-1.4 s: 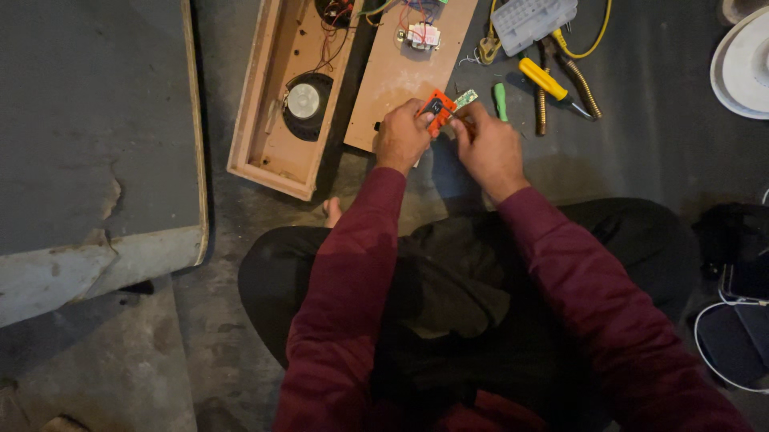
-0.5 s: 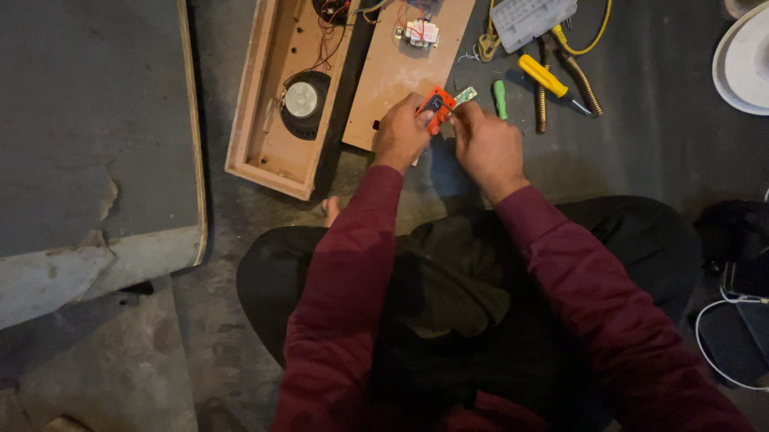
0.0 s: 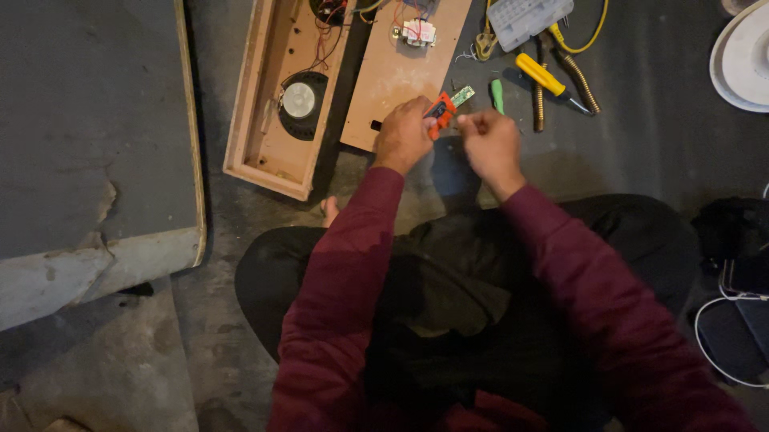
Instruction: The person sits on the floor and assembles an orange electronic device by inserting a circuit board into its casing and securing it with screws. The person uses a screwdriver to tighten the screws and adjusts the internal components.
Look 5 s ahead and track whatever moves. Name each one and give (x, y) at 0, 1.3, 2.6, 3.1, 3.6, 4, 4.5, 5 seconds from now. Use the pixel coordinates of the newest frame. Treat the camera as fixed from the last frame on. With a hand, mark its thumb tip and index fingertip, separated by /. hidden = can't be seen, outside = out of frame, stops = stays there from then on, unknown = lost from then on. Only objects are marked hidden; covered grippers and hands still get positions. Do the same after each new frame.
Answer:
small red-handled screwdriver: hidden (466, 114) hidden (474, 109) (476, 105) (482, 106) (483, 101) (475, 110)
left hand: (431, 123)/(425, 114) (435, 114)/(430, 104) (431, 98)/(437, 92) (429, 100)/(437, 92) (440, 103)/(437, 95) (439, 104)/(442, 95) (441, 109)/(439, 86) (439, 100)/(440, 96)
right hand: (462, 119)/(464, 124) (476, 106)/(476, 120) (466, 94)/(462, 103) (458, 106)/(455, 110) (462, 104)/(458, 111) (467, 98)/(461, 104) (471, 96)/(467, 102) (456, 111)/(468, 99)

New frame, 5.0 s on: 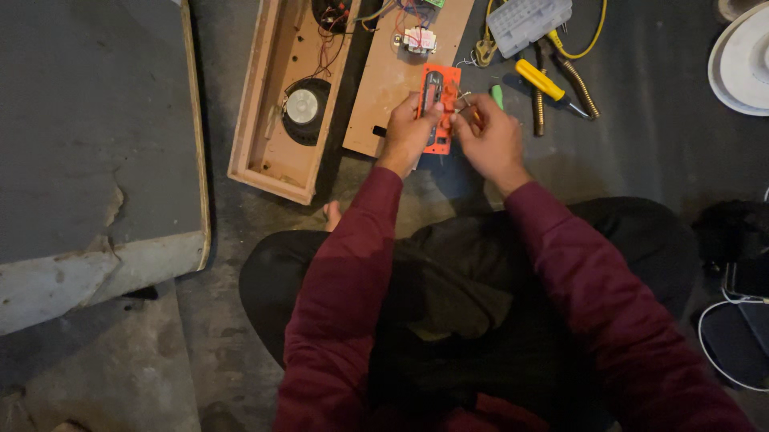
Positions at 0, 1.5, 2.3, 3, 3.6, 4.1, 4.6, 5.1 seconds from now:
orange plastic faceplate casing: (437, 109) (446, 115) (456, 134) (439, 142) (426, 140) (444, 152) (446, 158) (456, 147)
left hand: (439, 106)/(441, 102) (444, 116)/(450, 108) (382, 168)/(377, 157) (419, 162)/(421, 128) (409, 136)/(402, 130) (336, 166)/(328, 155) (368, 143)/(364, 128) (413, 151)/(424, 116)
right hand: (456, 116)/(468, 104) (463, 110)/(468, 94) (471, 117)/(466, 125) (460, 127)/(455, 135) (438, 158)/(424, 136) (443, 159)/(445, 157) (441, 154)/(442, 145) (452, 138)/(454, 137)

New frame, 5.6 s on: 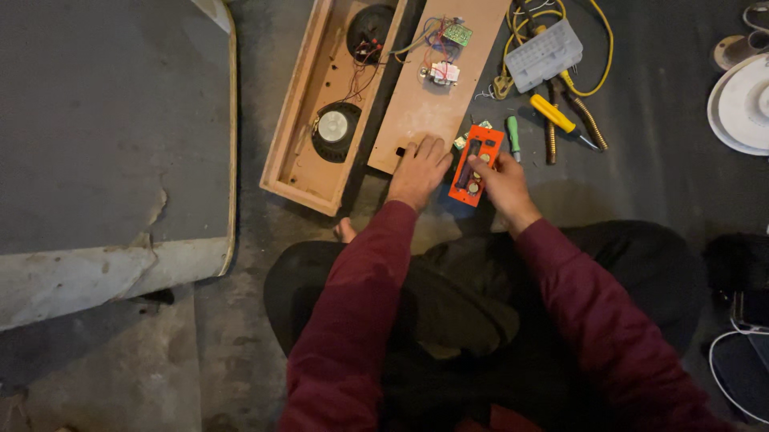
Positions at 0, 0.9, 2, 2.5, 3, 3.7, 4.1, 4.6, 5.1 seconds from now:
orange plastic faceplate casing: (476, 166) (470, 161) (458, 153) (460, 153) (460, 153) (454, 141) (451, 144) (444, 140) (455, 144)
small red-handled screwdriver: hidden hidden (495, 140) (503, 148) (504, 148) (494, 145) (495, 146) (492, 151) (489, 157)
left hand: (437, 171)/(447, 151) (415, 152)/(416, 114) (425, 161)/(438, 143) (431, 162)/(444, 135) (450, 159)/(447, 138) (426, 119)/(434, 128) (423, 118)/(425, 114) (408, 114)/(408, 110) (426, 129)/(426, 122)
right hand: (473, 157)/(475, 162) (471, 154)/(470, 159) (482, 155)/(480, 152) (488, 154)/(487, 154) (489, 150)/(490, 143) (481, 152)/(481, 146) (481, 151)/(482, 143) (455, 167)/(469, 140) (470, 154)/(471, 151)

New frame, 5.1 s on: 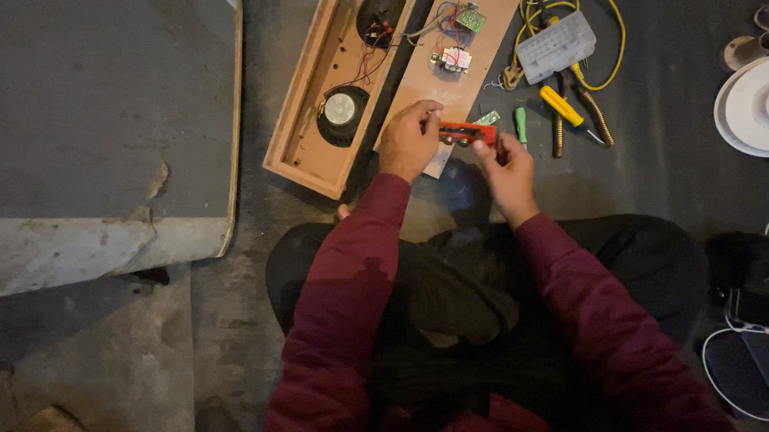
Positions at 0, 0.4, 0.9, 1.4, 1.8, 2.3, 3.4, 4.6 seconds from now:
orange plastic faceplate casing: (464, 132) (466, 123) (464, 121) (461, 125) (444, 136) (418, 84) (466, 94) (418, 58)
small red-handled screwdriver: (499, 146) (509, 141) (502, 147) (496, 151) (493, 155) (469, 178) (476, 183) (476, 183)
left hand: (435, 116)/(435, 109) (435, 112)/(432, 104) (433, 107)/(432, 100) (428, 108)/(426, 103) (419, 119)/(417, 115) (377, 92)/(375, 85) (424, 98)/(425, 80) (402, 77)/(395, 76)
right hand: (478, 143)/(479, 140) (496, 133)/(493, 144) (490, 136)/(489, 131) (487, 137)/(486, 136) (479, 160)/(483, 153) (475, 166)/(483, 152) (503, 101)/(496, 97) (468, 123)/(474, 113)

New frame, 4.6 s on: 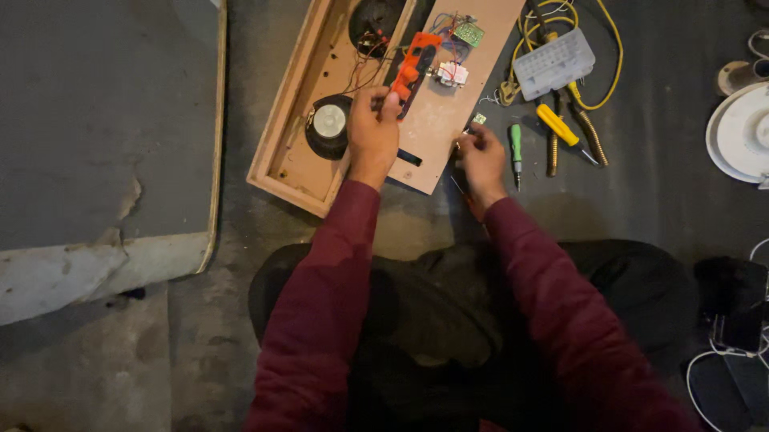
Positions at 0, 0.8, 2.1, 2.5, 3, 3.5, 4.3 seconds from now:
orange plastic faceplate casing: (412, 74) (424, 104) (437, 117) (437, 116) (453, 131) (453, 143) (452, 140)
small green circuit board: (472, 126) (469, 137) (479, 136) (478, 134) (476, 133) (467, 146) (469, 145)
left hand: (394, 94)/(387, 91) (413, 118)/(422, 109) (414, 132)/(427, 103) (416, 132)/(427, 103) (438, 147)/(453, 121) (439, 126)/(457, 131) (436, 120)/(459, 131)
right hand: (462, 139)/(468, 128) (459, 159)/(467, 134) (478, 144)/(497, 131) (479, 142)/(491, 127) (476, 147)/(467, 131) (465, 159)/(463, 138) (470, 153)/(470, 130)

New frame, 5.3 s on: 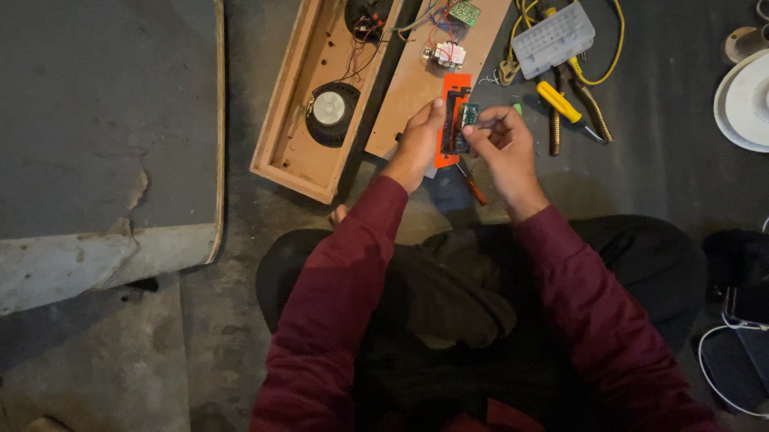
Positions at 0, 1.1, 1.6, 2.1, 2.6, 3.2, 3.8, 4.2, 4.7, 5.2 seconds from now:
orange plastic faceplate casing: (453, 120) (455, 121) (456, 119) (457, 119) (461, 121) (459, 120) (466, 109) (459, 104) (464, 106) (470, 109)
small green circuit board: (466, 126) (472, 125) (468, 125) (474, 126) (472, 131) (470, 127) (477, 116) stops
left hand: (438, 99)/(461, 106) (437, 99)/(461, 108) (441, 102)/(463, 107) (444, 102)/(465, 105) (449, 106)/(468, 104) (450, 111)/(467, 102) (460, 119)/(467, 86) (459, 117)/(458, 78) (457, 114)/(464, 83) (458, 117)/(469, 98)
right hand: (468, 131)/(481, 121) (480, 123)/(477, 109) (474, 125)/(480, 116) (472, 128)/(487, 108) (464, 132)/(483, 113) (465, 131)/(477, 116) (482, 120)/(481, 108) (492, 118)/(486, 105) (490, 118)/(485, 104) (487, 120)/(486, 113)

